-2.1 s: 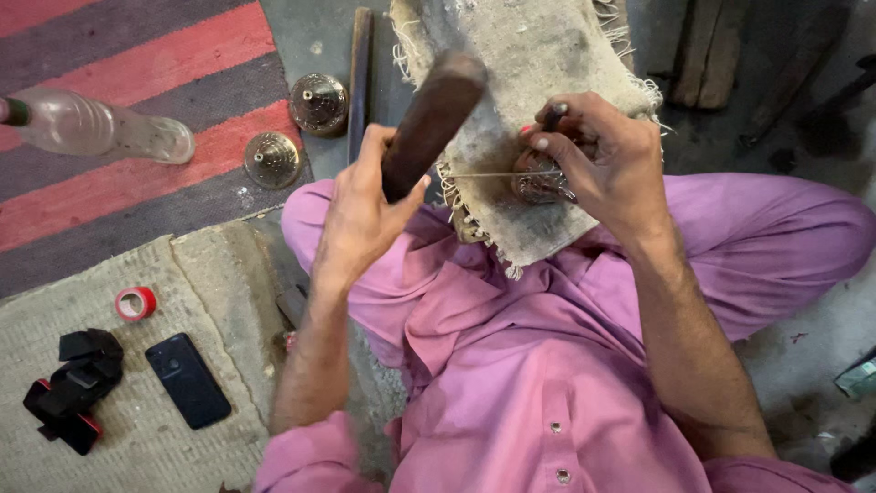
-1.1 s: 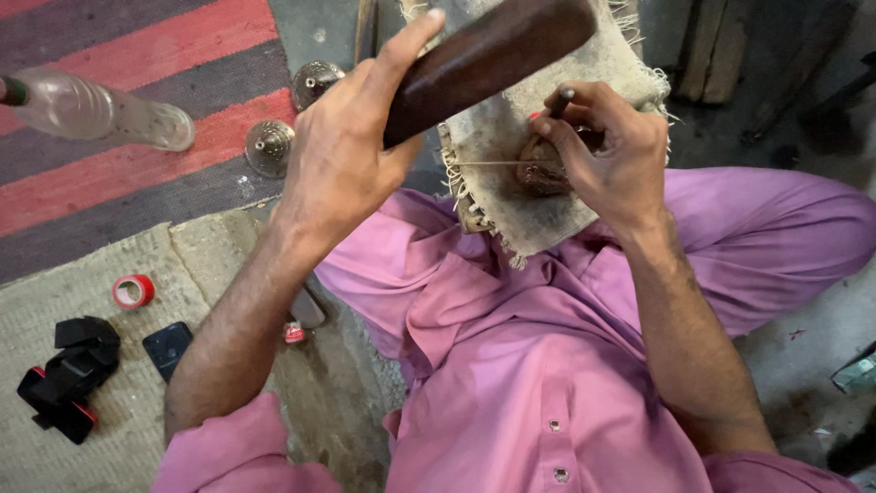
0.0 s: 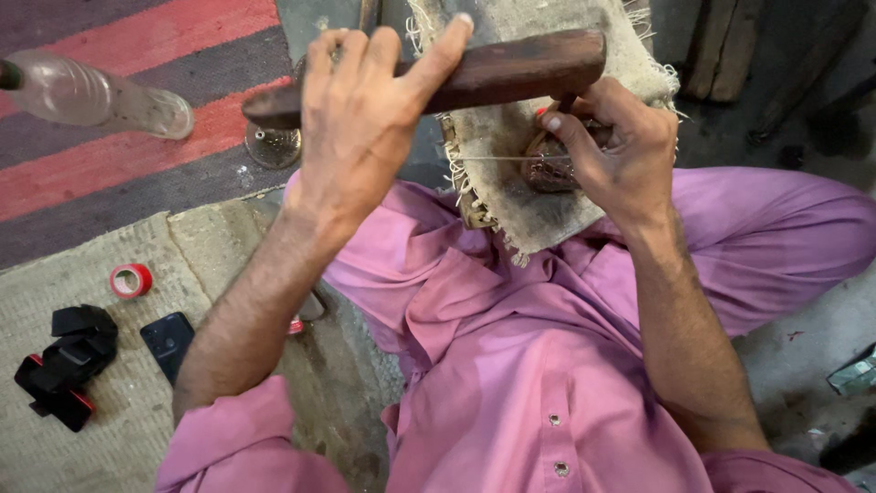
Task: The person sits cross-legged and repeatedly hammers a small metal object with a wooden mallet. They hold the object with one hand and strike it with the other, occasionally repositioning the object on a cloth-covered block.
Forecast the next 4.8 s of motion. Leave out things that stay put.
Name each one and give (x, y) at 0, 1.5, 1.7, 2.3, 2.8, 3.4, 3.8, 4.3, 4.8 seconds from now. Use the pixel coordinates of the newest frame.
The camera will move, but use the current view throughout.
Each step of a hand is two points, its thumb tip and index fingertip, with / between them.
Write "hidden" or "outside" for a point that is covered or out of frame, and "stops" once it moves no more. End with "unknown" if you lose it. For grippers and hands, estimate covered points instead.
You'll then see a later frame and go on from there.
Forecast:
dark wooden mallet stick: (438, 82) (433, 86) (428, 64) (429, 59) (450, 60) (458, 61) (442, 66) (438, 41) (432, 68)
metal punch with red tape: (561, 112) (564, 103) (561, 105) (561, 102) (562, 102) (561, 103) (560, 102) (557, 102) (557, 94)
left hand: (403, 71)/(466, 10) (410, 125)/(418, 38) (409, 111)/(417, 7) (404, 106)/(407, 7) (425, 104)/(446, 5) (419, 100)/(458, 6) (394, 70)/(456, 5) (411, 92)/outside (411, 113)/(411, 28)
right hand: (549, 116)/(563, 92) (554, 110)/(555, 91) (552, 111)/(555, 103) (551, 110)/(560, 93) (559, 114)/(566, 85) (555, 109)/(558, 89) (553, 111)/(555, 89) (550, 110)/(551, 91) (551, 103)/(548, 81)

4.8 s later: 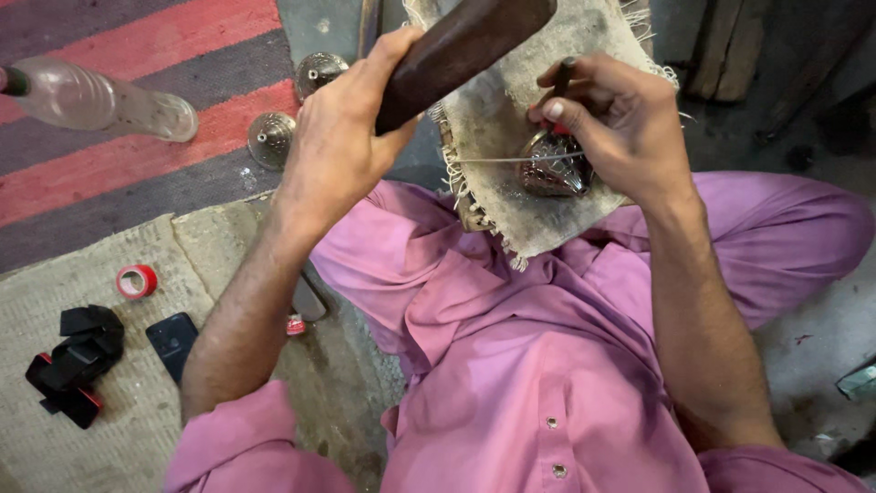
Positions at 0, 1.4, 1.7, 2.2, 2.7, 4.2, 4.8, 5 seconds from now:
dark wooden mallet stick: (431, 71) (434, 58) (427, 69) (443, 49) (438, 66) (463, 28) (437, 54) (431, 52)
left hand: (410, 116)/(409, 32) (431, 93)/outside (395, 72)/outside (414, 85)/(437, 0) (409, 94)/(457, 2) (423, 63)/outside (410, 68)/outside (408, 51)/outside
right hand: (550, 105)/(548, 83) (545, 105)/(555, 93) (544, 101)/(555, 92) (547, 102)/(548, 83) (546, 106)/(544, 82) (552, 119)/(560, 105) (556, 108)/(567, 99) (558, 106)/(565, 89)

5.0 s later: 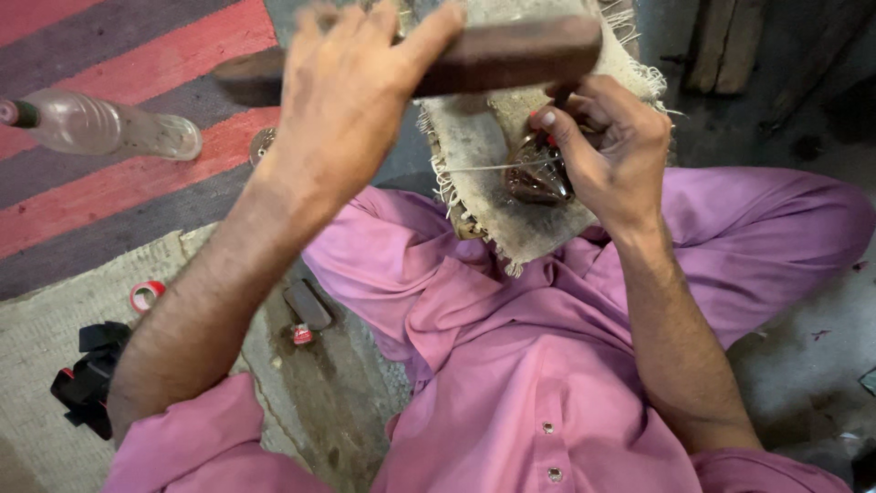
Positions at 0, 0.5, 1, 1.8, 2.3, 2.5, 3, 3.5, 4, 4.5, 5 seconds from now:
dark wooden mallet stick: (418, 64) (446, 51) (445, 37) (366, 178) (373, 200) (392, 184) (379, 143) (402, 151) (398, 148) (393, 140) (404, 148)
metal punch with red tape: (557, 110) (556, 107) (555, 106) (553, 99) (507, 108) (504, 105) (502, 103) (504, 105) (505, 105) (505, 107) (512, 110)
left hand: (395, 65)/(444, 8) (415, 77)/outside (425, 83)/outside (409, 198)/(382, 180) (415, 216)/(387, 194) (427, 208)/(395, 183) (418, 168)/(364, 113) (411, 169)/(379, 108) (396, 182)/(379, 112) (408, 163)/(363, 106) (398, 174)/(386, 107)
right hand: (550, 110)/(555, 93) (547, 109)/(550, 90) (548, 110)/(549, 89) (551, 118)/(543, 95) (514, 121)/(490, 102) (509, 118)/(495, 101) (504, 118)/(490, 101) (506, 118)/(494, 103) (510, 117)/(498, 107) (511, 117)/(494, 109) (510, 119)/(502, 112)

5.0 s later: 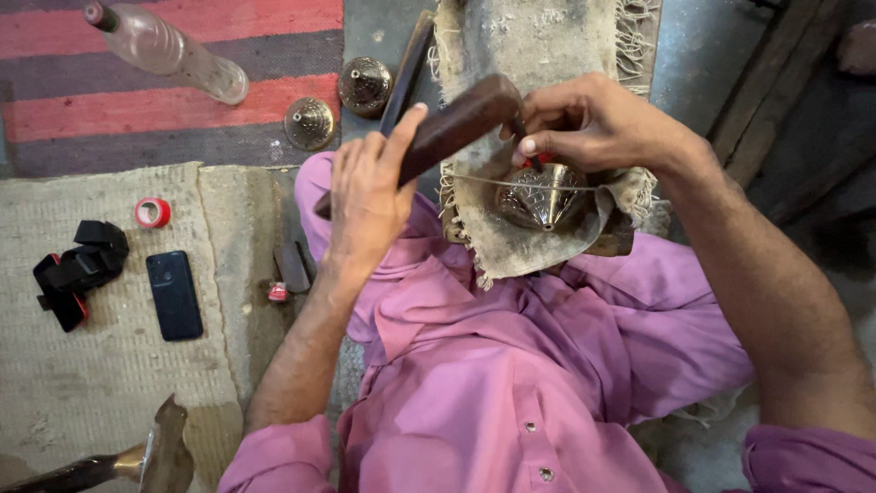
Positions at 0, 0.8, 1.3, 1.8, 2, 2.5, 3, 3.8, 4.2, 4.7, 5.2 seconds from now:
dark wooden mallet stick: (422, 148) (385, 128) (407, 145) (397, 116) (411, 140) (387, 142) (404, 175) (404, 175) (421, 167) (435, 150) (437, 127)
metal punch with red tape: (527, 144) (517, 141) (536, 140) (526, 145) (523, 148) (614, 105) (598, 196) (638, 189) (577, 163) (545, 165) (544, 167)
left hand: (410, 171)/(416, 107) (407, 155)/(370, 100) (423, 183)/(398, 125) (413, 160)/(381, 83) (399, 171)/(406, 101) (386, 187)/(375, 126) (509, 236)/(528, 152) (558, 232)/(535, 171) (428, 194)/(412, 151) (435, 185)/(423, 142) (413, 135)/(446, 76)
right hand: (522, 151)/(518, 143) (520, 152)/(509, 137) (536, 152)/(533, 142) (525, 156)/(531, 145) (522, 159)/(514, 135) (611, 103)/(609, 89) (594, 197)/(594, 176) (644, 182)/(650, 170) (570, 166)/(580, 144) (543, 169)/(548, 147) (547, 171)/(551, 145)

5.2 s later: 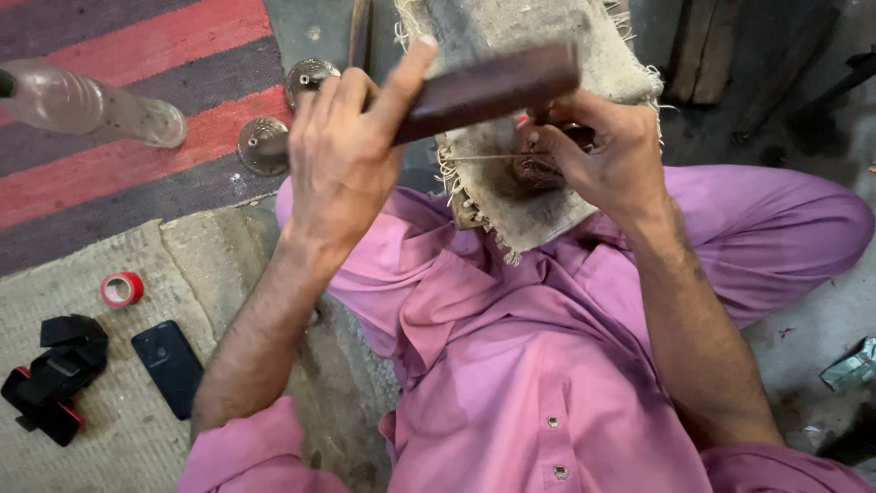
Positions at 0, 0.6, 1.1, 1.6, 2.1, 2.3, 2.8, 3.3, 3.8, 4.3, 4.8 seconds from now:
dark wooden mallet stick: (431, 110) (422, 119) (426, 110) (428, 94) (413, 103) (417, 107) (423, 89) (402, 109) (421, 80) (419, 98) (427, 82)
metal punch with red tape: (534, 126) (540, 123) (542, 119) (542, 117) (540, 117) (538, 118) (545, 107) stops
left hand: (395, 127)/(422, 53) (393, 126)/(419, 60) (400, 129)/(417, 55) (385, 109)/(420, 57) (385, 105)/(414, 42) (376, 106)/(415, 52) (443, 144)/(405, 97) (382, 113)/(405, 54) (416, 126)/(408, 36) (394, 105)/(421, 33) (406, 108)/(418, 31)

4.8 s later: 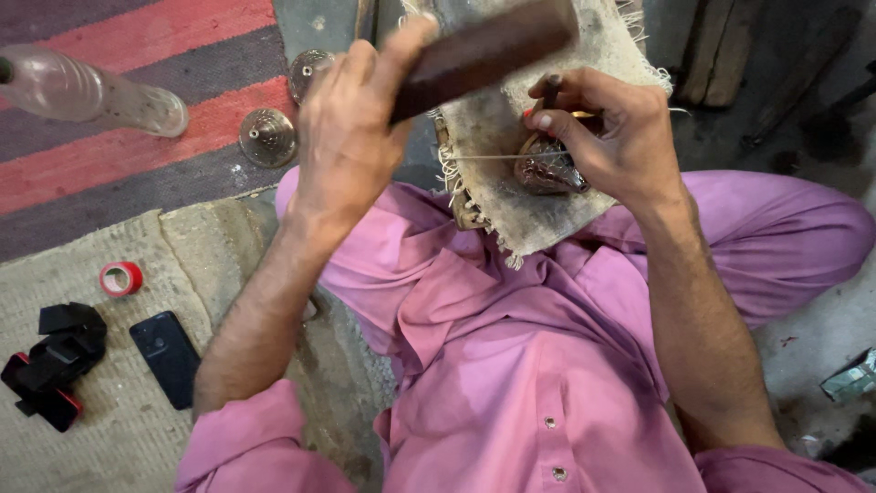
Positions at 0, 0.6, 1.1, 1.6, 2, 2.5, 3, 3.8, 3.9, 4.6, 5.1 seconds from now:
dark wooden mallet stick: (431, 79) (414, 89) (413, 89) (428, 72) (437, 63) (416, 86) (419, 78) (428, 79) (435, 60) (405, 73) (436, 55)
left hand: (409, 105)/(423, 26) (385, 89)/(421, 35) (388, 116)/(410, 39) (438, 124)/(411, 70) (417, 103)/(427, 15) (377, 87)/(421, 28) (399, 97)/(430, 15) (386, 74)/(440, 16) (410, 89)/(431, 5) (384, 93)/(410, 21) (421, 94)/(430, 4)

